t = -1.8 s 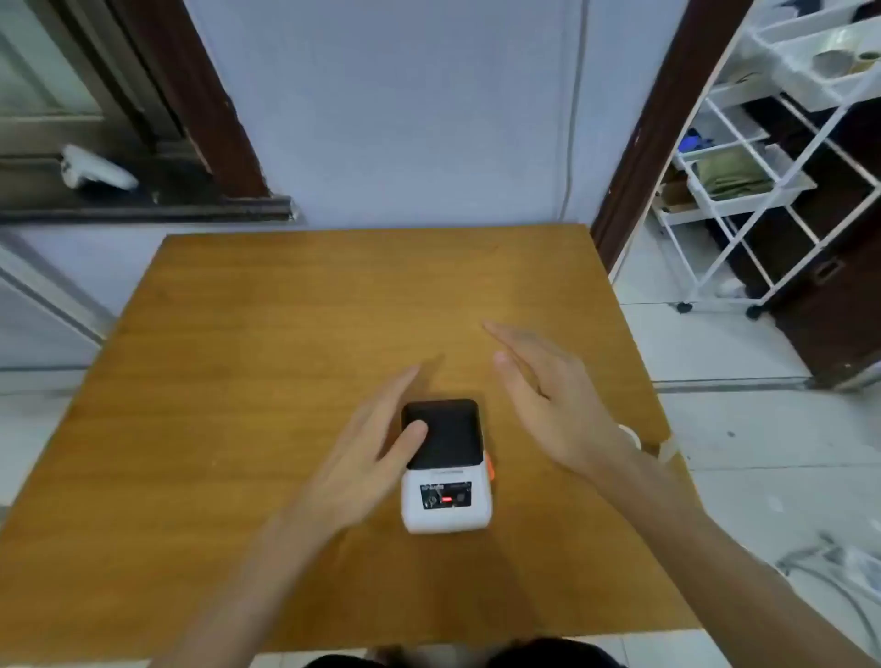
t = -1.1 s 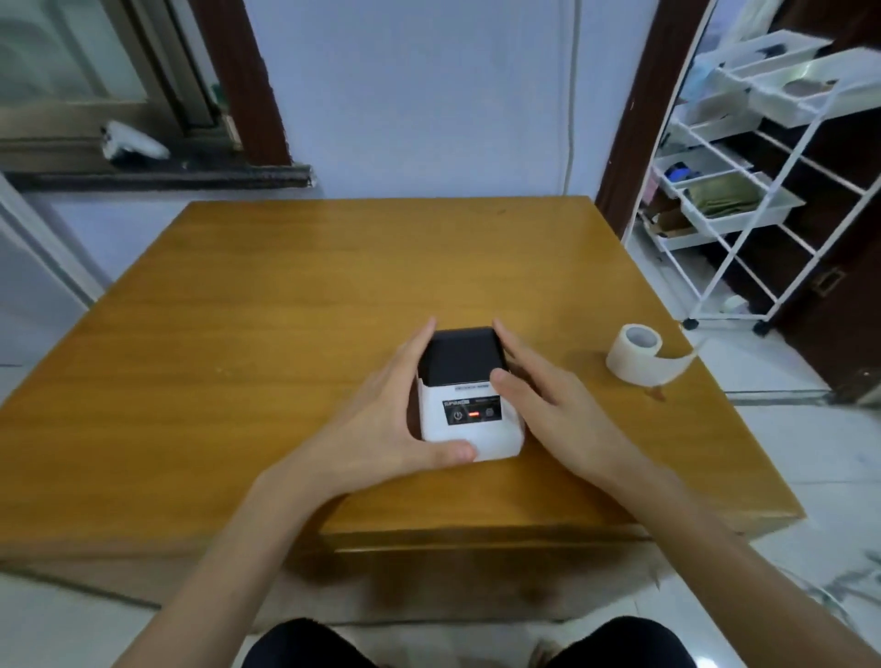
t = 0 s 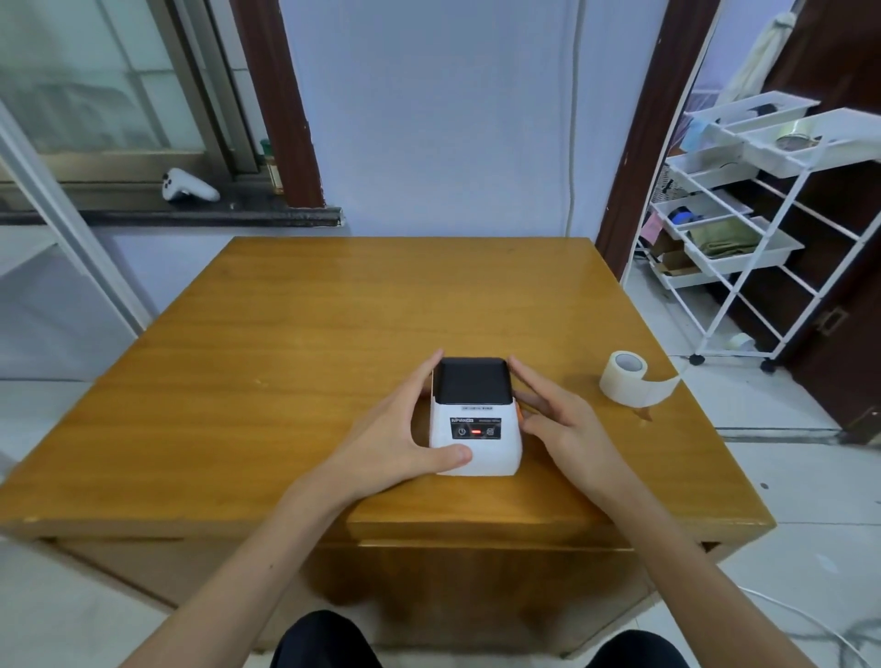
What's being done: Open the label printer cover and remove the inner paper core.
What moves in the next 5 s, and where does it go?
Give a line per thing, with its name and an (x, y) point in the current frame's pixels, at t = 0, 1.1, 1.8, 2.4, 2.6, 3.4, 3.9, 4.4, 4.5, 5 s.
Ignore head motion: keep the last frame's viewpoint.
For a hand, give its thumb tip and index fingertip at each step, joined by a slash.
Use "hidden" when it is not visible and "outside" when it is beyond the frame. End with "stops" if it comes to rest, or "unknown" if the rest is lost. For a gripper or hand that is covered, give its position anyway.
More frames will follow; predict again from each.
small white paper core: hidden hidden (469, 391) (468, 390) (467, 394) (470, 388) (506, 360) (547, 390) (546, 389) (532, 401)
left hand: (476, 454)/(444, 345) (473, 458)/(432, 337) (473, 458)/(428, 333) (474, 456)/(430, 331) (470, 457)/(430, 333) (473, 455)/(435, 335) stops
right hand: (521, 418)/(507, 357) (503, 391)/(498, 343) (499, 297)/(481, 327) (479, 374)/(472, 370) (465, 393)/(462, 390) (463, 381)/(460, 384) (512, 358)/(500, 353) (545, 390)/(539, 374) (541, 388)/(540, 368) (518, 325)/(504, 301)

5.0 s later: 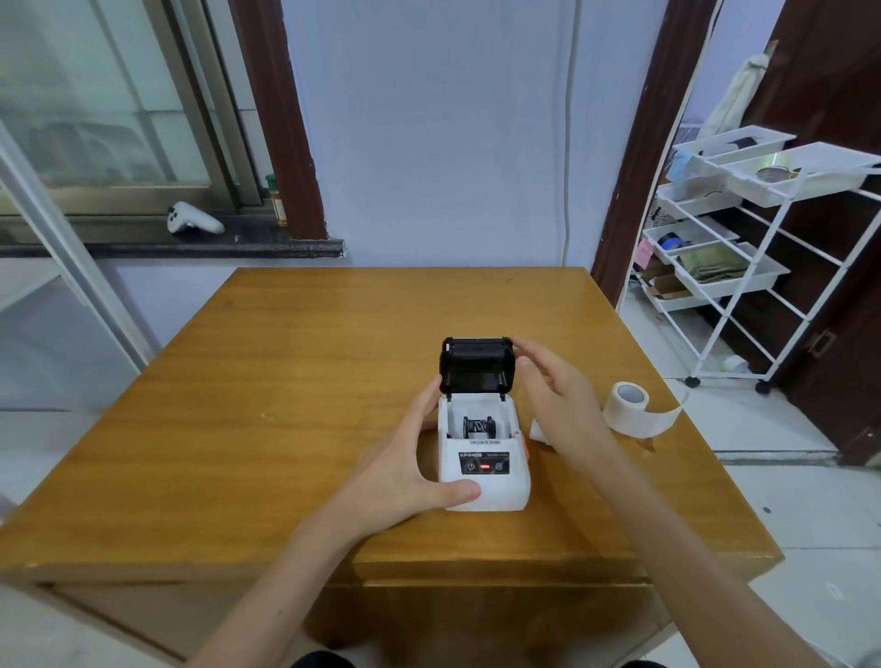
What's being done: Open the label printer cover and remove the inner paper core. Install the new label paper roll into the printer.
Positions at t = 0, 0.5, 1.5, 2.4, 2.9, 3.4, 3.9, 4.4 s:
left hand: (485, 491)/(446, 370) (482, 491)/(433, 367) (485, 494)/(477, 398) (481, 490)/(470, 396) (483, 489)/(451, 375) (484, 488)/(445, 370) stops
right hand: (523, 359)/(508, 335) (523, 373)/(499, 360) (519, 428)/(493, 411) (535, 438)/(519, 383) (522, 445)/(510, 380) (520, 430)/(502, 387) (515, 355)/(493, 361) (521, 335)/(502, 355)

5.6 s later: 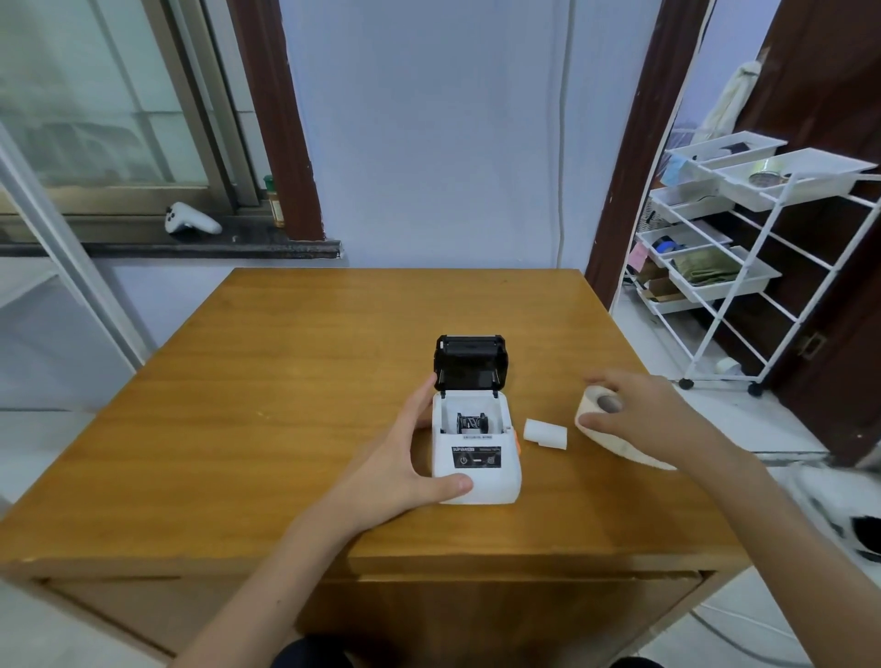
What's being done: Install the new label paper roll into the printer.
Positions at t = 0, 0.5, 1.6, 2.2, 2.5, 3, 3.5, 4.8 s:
white label paper roll: (600, 413) (609, 420) (508, 383) (474, 390) (460, 385) (469, 388) stops
left hand: (474, 485)/(440, 371) (474, 487)/(437, 371) (456, 430)/(430, 365) (455, 388)/(467, 397) (447, 377)/(455, 384) (450, 384)/(454, 369) (453, 412)/(455, 395) (466, 413)/(463, 383)
right hand: (575, 412)/(580, 375) (585, 398)/(605, 417) (509, 385)/(496, 369) (479, 389)/(465, 378) (472, 399)/(451, 353) (476, 396)/(458, 374) (485, 387)/(461, 365) (487, 384)/(453, 371)

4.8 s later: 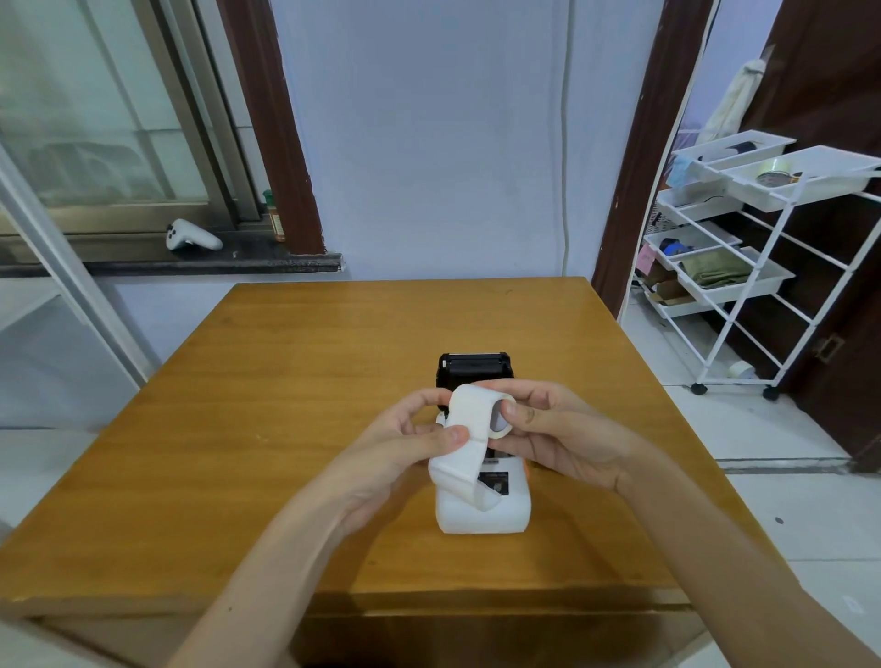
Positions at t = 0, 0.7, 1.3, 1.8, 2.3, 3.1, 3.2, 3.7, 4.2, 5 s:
white label printer with black cover: (493, 471) (493, 471) (493, 471) (495, 465) (494, 463) (475, 458) stops
white label paper roll: (479, 415) (469, 412) (434, 385) (465, 424) (476, 428) (484, 425) (481, 429) (480, 444) (476, 443) (470, 442)
left hand: (470, 439)/(467, 404) (474, 439)/(477, 396) (439, 405)/(443, 394) (472, 439)/(460, 415) (482, 442)/(477, 423) (489, 435)/(495, 422) (485, 437)/(489, 429) (481, 453)/(482, 454) (479, 431)/(491, 424) (448, 428)/(467, 428)
right hand: (492, 408)/(456, 393) (489, 406)/(458, 393) (495, 444)/(475, 441) (498, 454)/(478, 448) (500, 453)/(485, 454) (485, 470)/(501, 456) (485, 472)/(513, 466) (501, 456)/(507, 459) (497, 459)/(496, 440) (511, 438)/(501, 439)

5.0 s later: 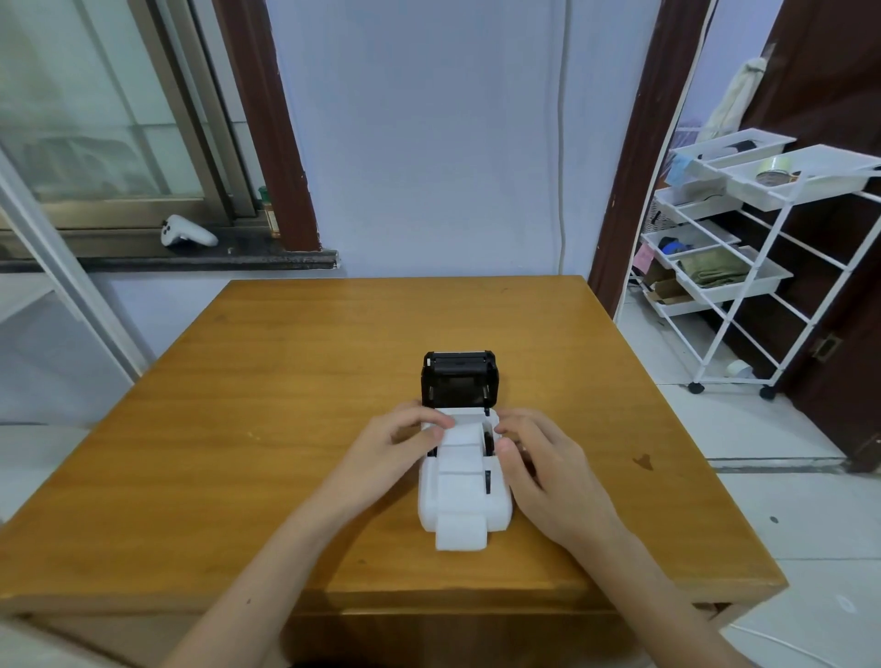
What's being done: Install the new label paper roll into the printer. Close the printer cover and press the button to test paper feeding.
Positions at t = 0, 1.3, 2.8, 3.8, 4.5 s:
left hand: (440, 427)/(458, 426) (445, 435)/(458, 418) (444, 436)/(450, 393) (446, 431)/(451, 401) (461, 528)/(433, 403)
right hand: (502, 438)/(493, 438) (513, 432)/(498, 435) (485, 431)/(467, 413) (497, 464)/(482, 412) (491, 485)/(484, 418)

